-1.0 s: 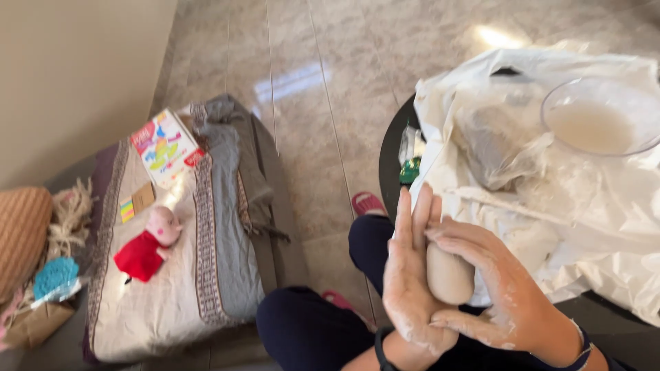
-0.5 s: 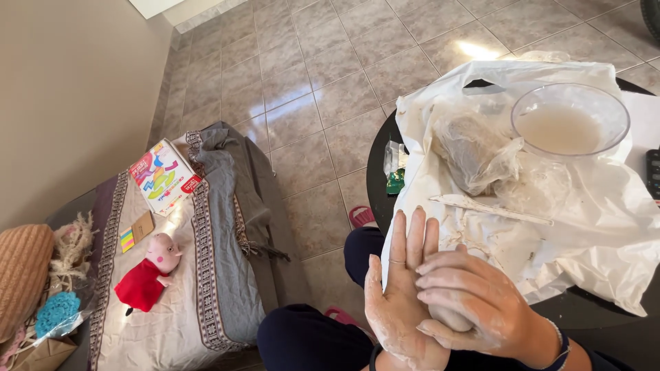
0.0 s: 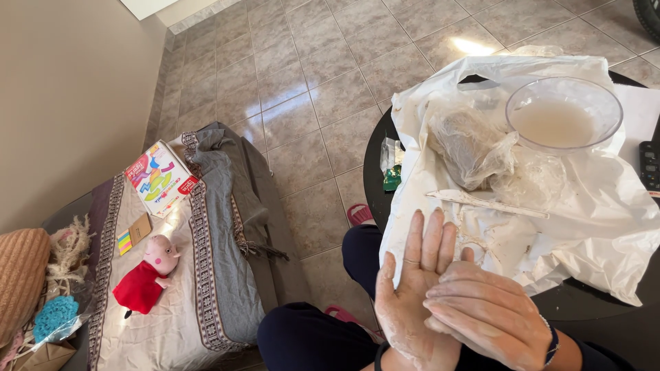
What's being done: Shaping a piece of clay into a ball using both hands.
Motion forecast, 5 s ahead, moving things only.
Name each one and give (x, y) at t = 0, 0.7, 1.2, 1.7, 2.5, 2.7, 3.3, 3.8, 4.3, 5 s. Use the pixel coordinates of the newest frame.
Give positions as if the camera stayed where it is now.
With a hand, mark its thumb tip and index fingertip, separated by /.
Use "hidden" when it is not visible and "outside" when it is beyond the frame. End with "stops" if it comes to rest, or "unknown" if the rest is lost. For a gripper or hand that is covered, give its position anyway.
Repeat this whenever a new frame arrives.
beige clay ball: (461, 303) (474, 302) (449, 285) (430, 280) hidden hidden (466, 299) (424, 272) (403, 267) (481, 255)
left hand: (386, 256)/(419, 213) (408, 252)/(457, 236) (386, 242)/(416, 231) (364, 251)/(389, 200) (384, 249)/(418, 213) (402, 250)/(442, 221) (394, 245)/(431, 219) (363, 238)/(389, 208) (372, 239)/(366, 203) (390, 265)/(363, 201)
right hand: (433, 330)/(431, 301) (476, 347)/(457, 319) outside/(476, 350) (429, 307)/(418, 245) (424, 331)/(425, 300) (444, 335)/(446, 319) (479, 361)/(472, 341) (505, 352)/(493, 349) (473, 281)/(441, 223) (501, 213)/(474, 227)

